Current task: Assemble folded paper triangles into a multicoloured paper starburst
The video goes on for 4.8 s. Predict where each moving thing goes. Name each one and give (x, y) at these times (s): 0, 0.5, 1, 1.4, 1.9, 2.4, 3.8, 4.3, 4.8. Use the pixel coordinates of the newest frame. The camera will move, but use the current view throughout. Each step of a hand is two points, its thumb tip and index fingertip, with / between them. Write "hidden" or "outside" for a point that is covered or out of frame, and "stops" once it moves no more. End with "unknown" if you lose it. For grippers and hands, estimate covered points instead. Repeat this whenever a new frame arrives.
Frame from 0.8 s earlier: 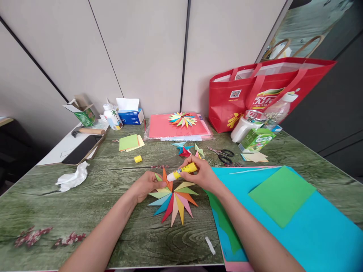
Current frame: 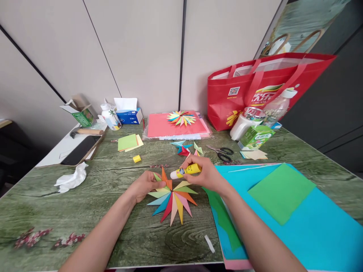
yellow glue stick: (186, 171) (216, 149) (215, 153) stops
right hand: (185, 176)/(184, 171) (216, 151)/(218, 149) (213, 154)/(215, 155) (177, 183)/(175, 168) (171, 189)/(170, 171) (172, 190)/(169, 171) (172, 192)/(171, 175) stops

